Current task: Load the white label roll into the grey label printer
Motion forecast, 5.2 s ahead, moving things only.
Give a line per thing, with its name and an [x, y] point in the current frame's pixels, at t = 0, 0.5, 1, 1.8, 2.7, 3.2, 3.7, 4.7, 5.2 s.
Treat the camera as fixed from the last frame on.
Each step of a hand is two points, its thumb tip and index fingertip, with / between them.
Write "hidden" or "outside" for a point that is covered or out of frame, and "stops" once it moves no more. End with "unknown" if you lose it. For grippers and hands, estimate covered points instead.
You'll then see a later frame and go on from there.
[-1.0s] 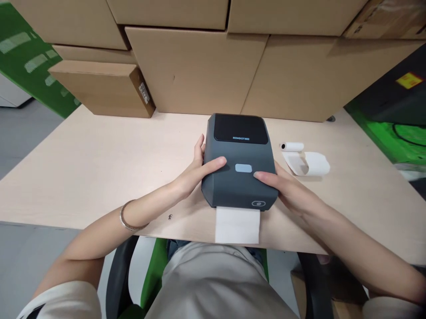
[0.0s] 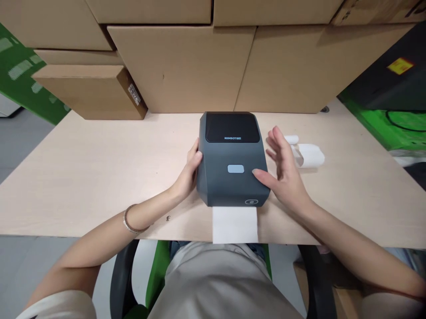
grey label printer's hinged lid: [232, 158] [231, 157] [232, 158] hidden hidden [238, 56] stops
large white label roll: [227, 146] [227, 146] [227, 146] [227, 146] [227, 146] [226, 146] [270, 102] [265, 127] [265, 127]
small white paper roll: [290, 140] [290, 140] [290, 140] [290, 140] [290, 140] [290, 140] [290, 140] hidden [223, 149]
left hand: [201, 149]/[210, 135] [192, 148]/[205, 137] [196, 149]/[206, 136] [208, 153]/[203, 138] [207, 158]/[206, 136] stops
right hand: [250, 171]/[264, 130] [242, 194]/[231, 170] [243, 194]/[234, 172] unknown

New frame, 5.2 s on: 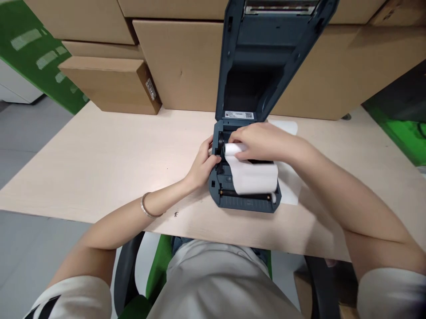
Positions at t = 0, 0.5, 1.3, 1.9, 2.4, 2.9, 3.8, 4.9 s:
grey label printer's hinged lid: [268, 53] [268, 53] [268, 53] [268, 53] [281, 81] [246, 158] [248, 157] [263, 52]
left hand: [218, 158]/[218, 136] [218, 158]/[218, 136] [226, 156]/[218, 137] [239, 210]/[247, 204] unknown

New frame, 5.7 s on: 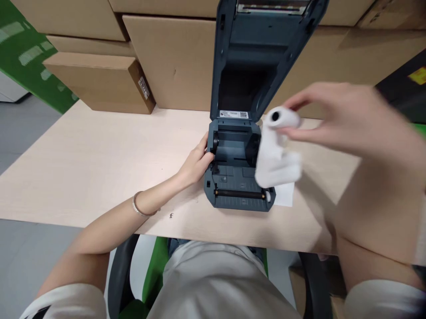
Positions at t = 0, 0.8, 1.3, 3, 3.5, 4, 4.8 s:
grey label printer's hinged lid: [260, 53] [260, 53] [260, 53] [260, 53] [272, 86] [243, 159] [242, 160]
large white label roll: hidden [273, 130] [288, 141] [235, 148] stops
small white paper roll: [284, 118] [302, 150] stops
left hand: [211, 155]/[218, 128] [210, 155]/[216, 128] [212, 155]/[218, 127] [207, 136]/[222, 129] [189, 129]/[214, 133] [222, 150]/[224, 137] [217, 151]/[214, 136]
right hand: [279, 129]/[279, 117] [271, 139]/[263, 119] [286, 160]/[275, 134] [314, 34]/[288, 28] [335, 31]/[278, 66] [255, 161]/[246, 147] [260, 173]/[270, 137]

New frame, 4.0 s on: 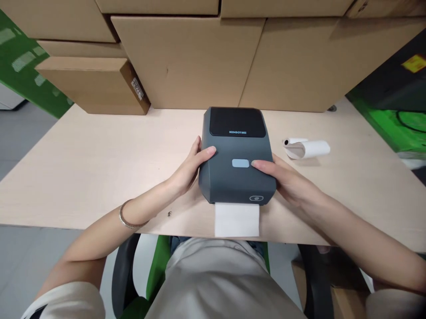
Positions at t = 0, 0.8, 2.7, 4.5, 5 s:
grey label printer's hinged lid: [238, 154] [236, 156] hidden [246, 46] [246, 46]
small white paper roll: [295, 142] [295, 142] [295, 142] hidden [243, 143]
left hand: [215, 146]/[218, 133] [210, 148]/[209, 133] [206, 154]/[209, 132] stops
right hand: [247, 156]/[240, 142] [254, 167]/[262, 131] unknown

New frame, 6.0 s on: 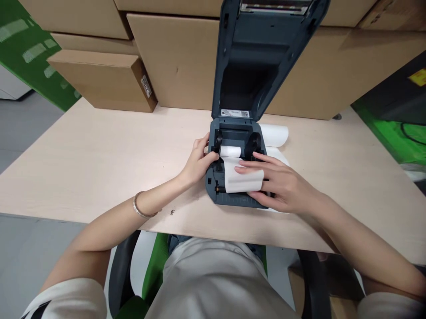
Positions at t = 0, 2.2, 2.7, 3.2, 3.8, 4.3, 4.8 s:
grey label printer's hinged lid: [261, 53] [258, 138] [245, 157] [245, 157] [246, 157] [270, 60] [262, 53]
right hand: [249, 191]/[236, 192] [310, 163]/[280, 130] [265, 198]/[259, 177] [257, 207]/[257, 166] [252, 209]/[257, 171] outside/[319, 5] unknown

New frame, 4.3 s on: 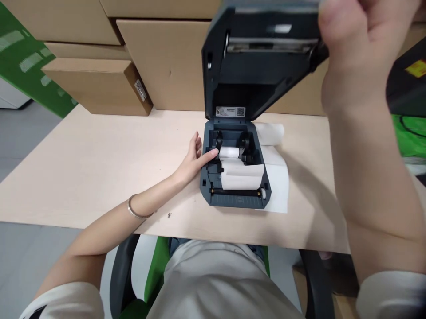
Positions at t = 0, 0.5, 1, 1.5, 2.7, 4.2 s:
grey label printer's hinged lid: [256, 60] [249, 52] [243, 46] [247, 50] stops
large white label roll: [270, 134] [270, 134] [270, 134] [270, 134] [270, 134] [228, 143]
small white paper roll: [229, 152] [229, 152] [229, 152] [227, 151] [298, 148] hidden
left hand: [209, 152]/[198, 128] [215, 156]/[215, 131] [211, 156]/[217, 130] [211, 155]/[216, 130] [208, 155]/[214, 126] [209, 155]/[215, 130]

